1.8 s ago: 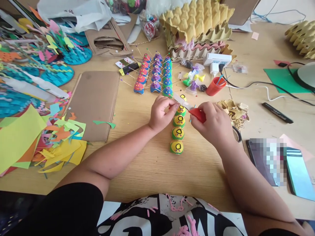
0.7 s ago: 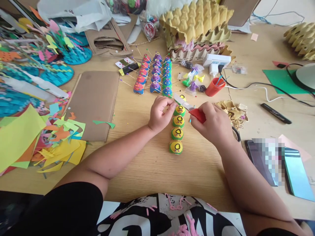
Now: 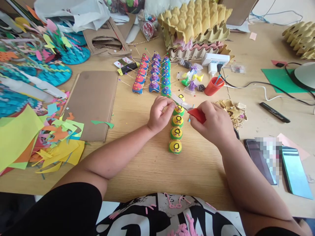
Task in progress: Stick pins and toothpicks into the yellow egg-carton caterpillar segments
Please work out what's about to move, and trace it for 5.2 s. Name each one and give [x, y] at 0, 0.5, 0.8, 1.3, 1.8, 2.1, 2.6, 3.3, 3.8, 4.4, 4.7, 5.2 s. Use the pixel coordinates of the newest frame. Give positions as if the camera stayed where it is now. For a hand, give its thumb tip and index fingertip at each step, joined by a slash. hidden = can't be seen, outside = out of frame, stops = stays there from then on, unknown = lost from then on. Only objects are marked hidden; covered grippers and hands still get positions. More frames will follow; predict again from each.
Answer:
red utility knife: [194, 112] [195, 112] [195, 112] [201, 108] [200, 108] [202, 107] [217, 109] [218, 111] stops
wooden toothpick with red tip: [168, 96] [170, 98] [170, 98] [176, 104] [176, 105] [176, 105] [180, 108] [186, 113] stops
left hand: [175, 103]/[175, 109] [176, 103]/[176, 111] [176, 103]/[176, 112] [175, 103]/[175, 112] [177, 103]/[175, 113] [176, 103]/[175, 114] [180, 107]/[179, 114] [184, 113]/[182, 120] [183, 111]/[180, 119] [184, 112]/[180, 120] stops
right hand: [192, 116]/[198, 114] [193, 116]/[199, 115] [192, 116]/[199, 115] [198, 112]/[204, 111] [197, 113]/[202, 111] [199, 111]/[204, 109] [213, 110]/[216, 106] [193, 112]/[191, 113] [207, 103]/[203, 103] [193, 111]/[192, 113] stops

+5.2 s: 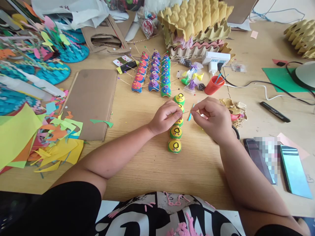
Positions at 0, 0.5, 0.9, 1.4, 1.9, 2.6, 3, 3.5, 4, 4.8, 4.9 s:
wooden toothpick with red tip: [185, 111] [184, 110] [185, 112] [184, 111] [176, 102] [169, 97] [169, 100] [170, 101] stops
left hand: [184, 112]/[180, 120] [183, 111]/[179, 119] [184, 112]/[179, 120] [181, 110]/[181, 116] [183, 106]/[182, 107] [175, 99]/[174, 103] [170, 100]/[168, 103] [171, 103]/[170, 106] stops
right hand: [193, 111]/[193, 113] [192, 109]/[188, 109] [193, 111]/[190, 113] [189, 111]/[189, 115] [184, 105]/[185, 111] [185, 103]/[184, 103] [180, 113]/[181, 103] stops

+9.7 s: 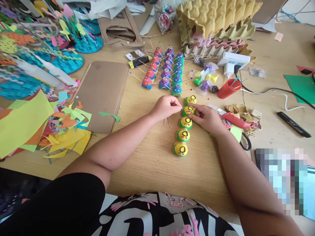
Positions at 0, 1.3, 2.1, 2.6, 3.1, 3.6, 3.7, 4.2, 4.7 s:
left hand: [180, 108]/[180, 109] [182, 109]/[180, 111] [181, 111]/[180, 112] [181, 108]/[181, 105] [183, 108]/[179, 108] [178, 97]/[176, 100] [174, 89]/[171, 95] [159, 113]/[162, 114] [164, 116]/[166, 117]
right hand: [187, 116]/[186, 107] [187, 115]/[186, 107] [187, 116]/[186, 107] [187, 116]/[186, 107] [188, 116]/[186, 106] [196, 112]/[199, 106] [200, 110]/[203, 106] [206, 109]/[208, 103] [200, 105]/[207, 102]

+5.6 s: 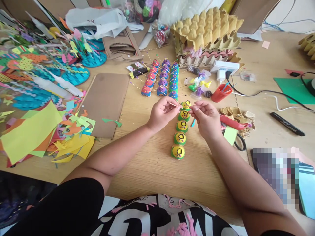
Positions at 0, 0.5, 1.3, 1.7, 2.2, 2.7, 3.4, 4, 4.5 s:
wooden toothpick: [173, 105] [180, 117] [181, 116] [178, 115] stops
left hand: [183, 107]/[177, 106] [186, 119]/[182, 118] [186, 116]/[181, 117] [185, 115]/[182, 114] stops
right hand: [193, 107]/[196, 104] [192, 107]/[195, 104] [191, 107]/[195, 106] [187, 111]/[191, 106] [188, 111]/[192, 107] [192, 105]/[194, 114] [188, 112]/[188, 115] [188, 110]/[189, 114] [189, 111]/[189, 113]

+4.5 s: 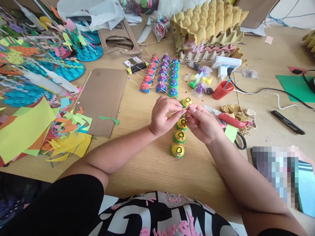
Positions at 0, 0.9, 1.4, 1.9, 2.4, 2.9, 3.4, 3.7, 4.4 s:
left hand: [185, 111]/[180, 111] [186, 111]/[183, 112] [185, 112]/[186, 114] [185, 110]/[184, 111] [186, 110]/[183, 114] [186, 111]/[182, 115] stops
right hand: [189, 108]/[189, 111] [190, 105]/[187, 106] [190, 108]/[189, 110] [195, 103]/[189, 105] [191, 107]/[187, 104] [193, 106]/[188, 104] [191, 107]/[188, 109] [194, 104]/[188, 107] [188, 110]/[188, 110]

